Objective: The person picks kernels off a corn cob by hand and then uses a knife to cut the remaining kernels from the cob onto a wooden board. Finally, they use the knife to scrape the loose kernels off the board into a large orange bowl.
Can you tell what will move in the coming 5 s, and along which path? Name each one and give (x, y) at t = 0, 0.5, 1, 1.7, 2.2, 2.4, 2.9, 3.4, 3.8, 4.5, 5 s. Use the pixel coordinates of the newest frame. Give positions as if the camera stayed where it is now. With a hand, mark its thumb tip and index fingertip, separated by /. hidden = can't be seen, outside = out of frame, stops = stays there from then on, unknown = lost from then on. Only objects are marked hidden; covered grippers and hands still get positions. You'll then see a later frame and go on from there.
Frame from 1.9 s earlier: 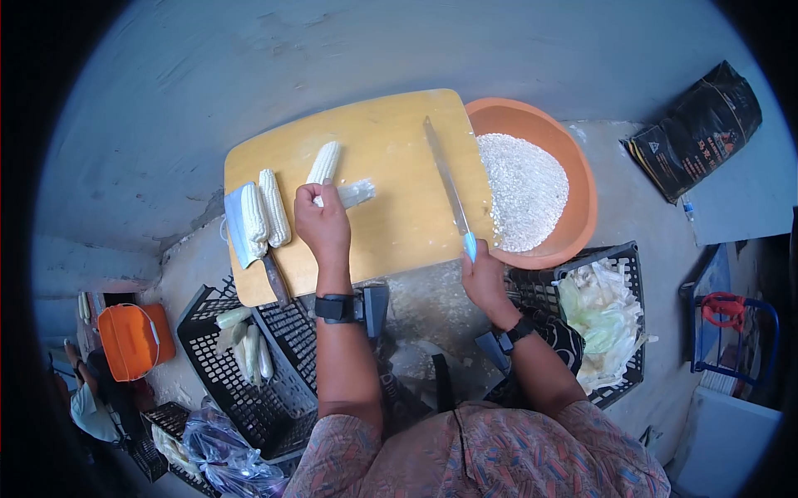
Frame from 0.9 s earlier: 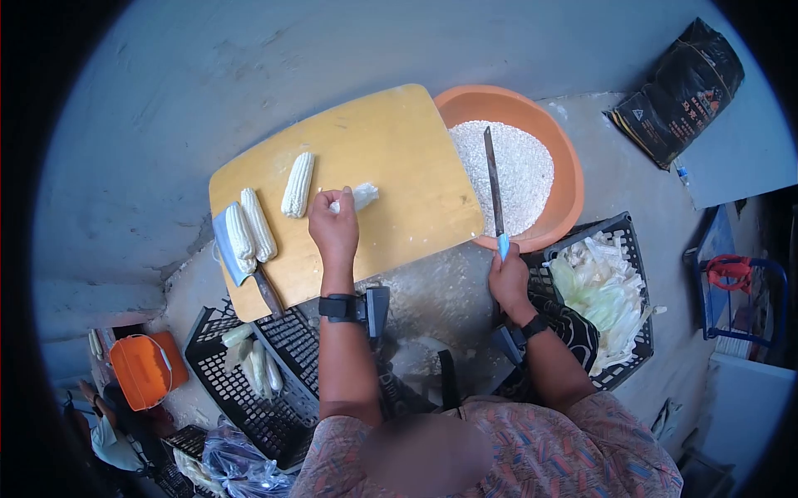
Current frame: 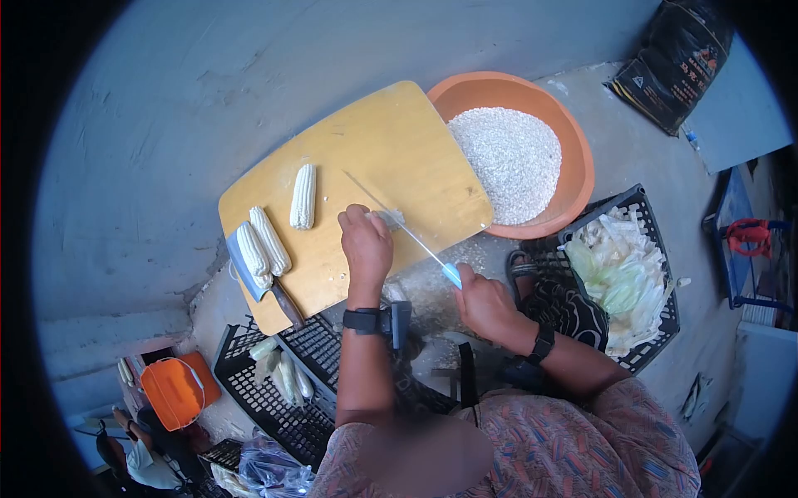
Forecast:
long knife with light blue handle: (408, 232) (406, 233) (395, 214) (399, 209) (404, 210) (408, 222) (406, 217) (395, 217) (397, 211) (398, 215) (390, 220)
mostly stripped corn cob: (383, 222) (386, 220) (395, 219) (396, 219) (395, 219) (391, 219) (386, 220) (381, 221) (387, 214) (399, 217) (394, 220)
left hand: (374, 214)/(366, 212) (377, 213)/(367, 210) (383, 213)/(372, 214) (402, 224)/(389, 211) (401, 223)/(387, 212) (388, 223)/(374, 214) (379, 225)/(366, 215) (373, 228)/(364, 213) (379, 223)/(373, 208) (386, 226)/(390, 217) (384, 232)/(374, 212)
right hand: (459, 292)/(465, 278) (459, 293)/(465, 281) (443, 275)/(451, 266) (444, 270)/(450, 260) (443, 273)/(449, 264) (445, 283)/(452, 274) (441, 274)/(445, 261) (443, 280)/(445, 269) (436, 270)/(443, 258) (449, 275)/(451, 265) (444, 283)/(451, 272)

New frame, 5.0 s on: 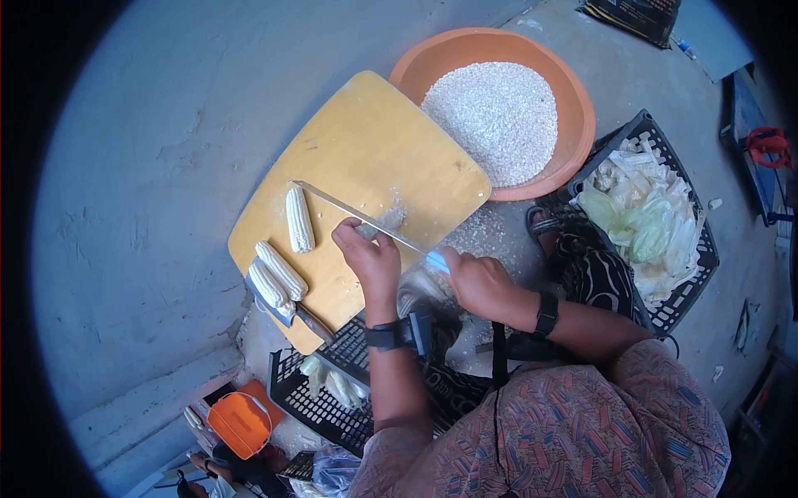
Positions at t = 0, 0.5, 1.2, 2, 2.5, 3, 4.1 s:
long knife with light blue handle: (377, 225) (395, 212) (397, 206) (392, 211) (396, 211) (389, 204) (382, 218)
left hand: (375, 238)/(358, 223) (385, 235)/(368, 223) (363, 228)/(344, 222) (367, 231)/(353, 226) (368, 229)/(355, 225) (350, 232)/(355, 233) (358, 232)/(357, 233)
right hand: (449, 274)/(454, 262) (449, 263)/(454, 250) (450, 255)/(454, 246) (445, 262)/(452, 253) stops

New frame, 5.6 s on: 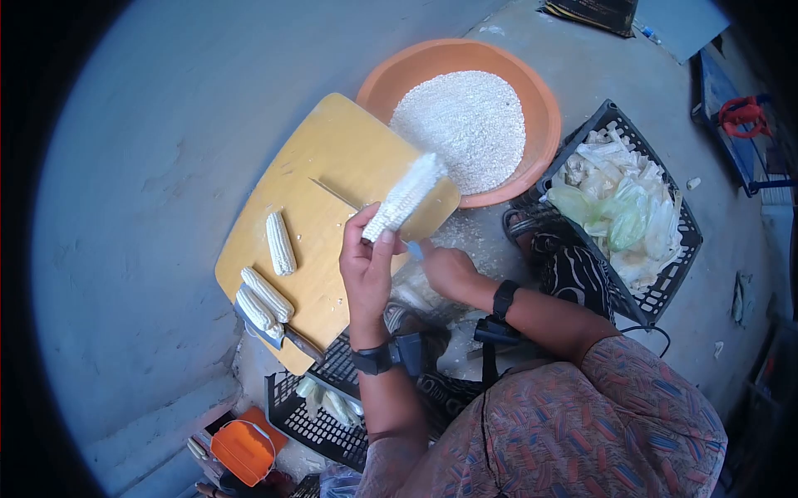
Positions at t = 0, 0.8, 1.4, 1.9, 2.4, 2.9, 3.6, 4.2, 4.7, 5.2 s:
long knife with light blue handle: (365, 213) (367, 219) (354, 238) (354, 215) (349, 237) (360, 251) (361, 235) (344, 229) (357, 241) (330, 218)
white husked corn cob: (281, 243) (277, 242) (278, 250) (326, 230) (335, 243) (335, 243) (346, 234) (340, 235) (329, 234) (322, 235)
left hand: (387, 228)/(381, 210) (301, 259)/(271, 261) (288, 256)/(286, 253) (325, 228)/(309, 218) (301, 239)/(321, 246) (296, 239)/(316, 247) (324, 225)/(337, 238) (315, 229)/(331, 241) (291, 233)/(317, 238) (289, 226)/(313, 232)
right hand: (430, 264)/(431, 254) (423, 260)/(424, 243) (413, 270)/(418, 259) (411, 261)/(413, 246) (418, 283)/(424, 272) (445, 292)/(442, 278) (438, 277)/(434, 265) (407, 261)/(410, 254) (426, 276)/(430, 271) (383, 244)/(387, 241)

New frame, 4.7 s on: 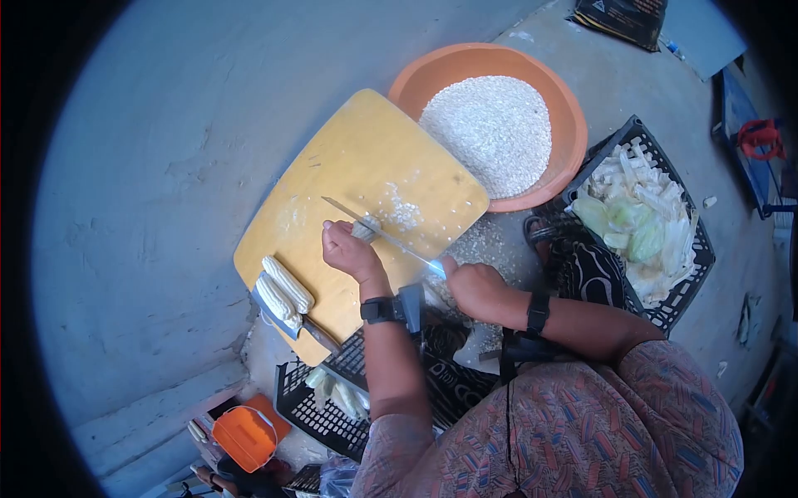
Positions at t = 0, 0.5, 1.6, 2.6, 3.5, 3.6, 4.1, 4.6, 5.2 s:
long knife with light blue handle: (388, 238) (360, 213) (387, 257) (388, 262) (374, 253) (363, 248) (374, 248) (351, 234) (373, 238)
white husked corn cob: (362, 229) (356, 230) (355, 249) (354, 251) (347, 253) stops
left hand: (322, 225)/(347, 232) (320, 218)/(344, 226) (311, 242)/(315, 242) (311, 250)/(312, 248) (307, 253)/(309, 253) (307, 254)/(308, 254) (306, 253)/(307, 251) (311, 249)/(311, 246) (309, 246)/(311, 243)
right hand: (453, 277)/(457, 272) (411, 242)/(415, 240) (460, 305)/(466, 290) (461, 306)/(460, 295) (442, 292)/(444, 286) (430, 287)/(434, 281) (445, 284)/(445, 278) (417, 266)/(417, 261) (439, 281)/(439, 272)

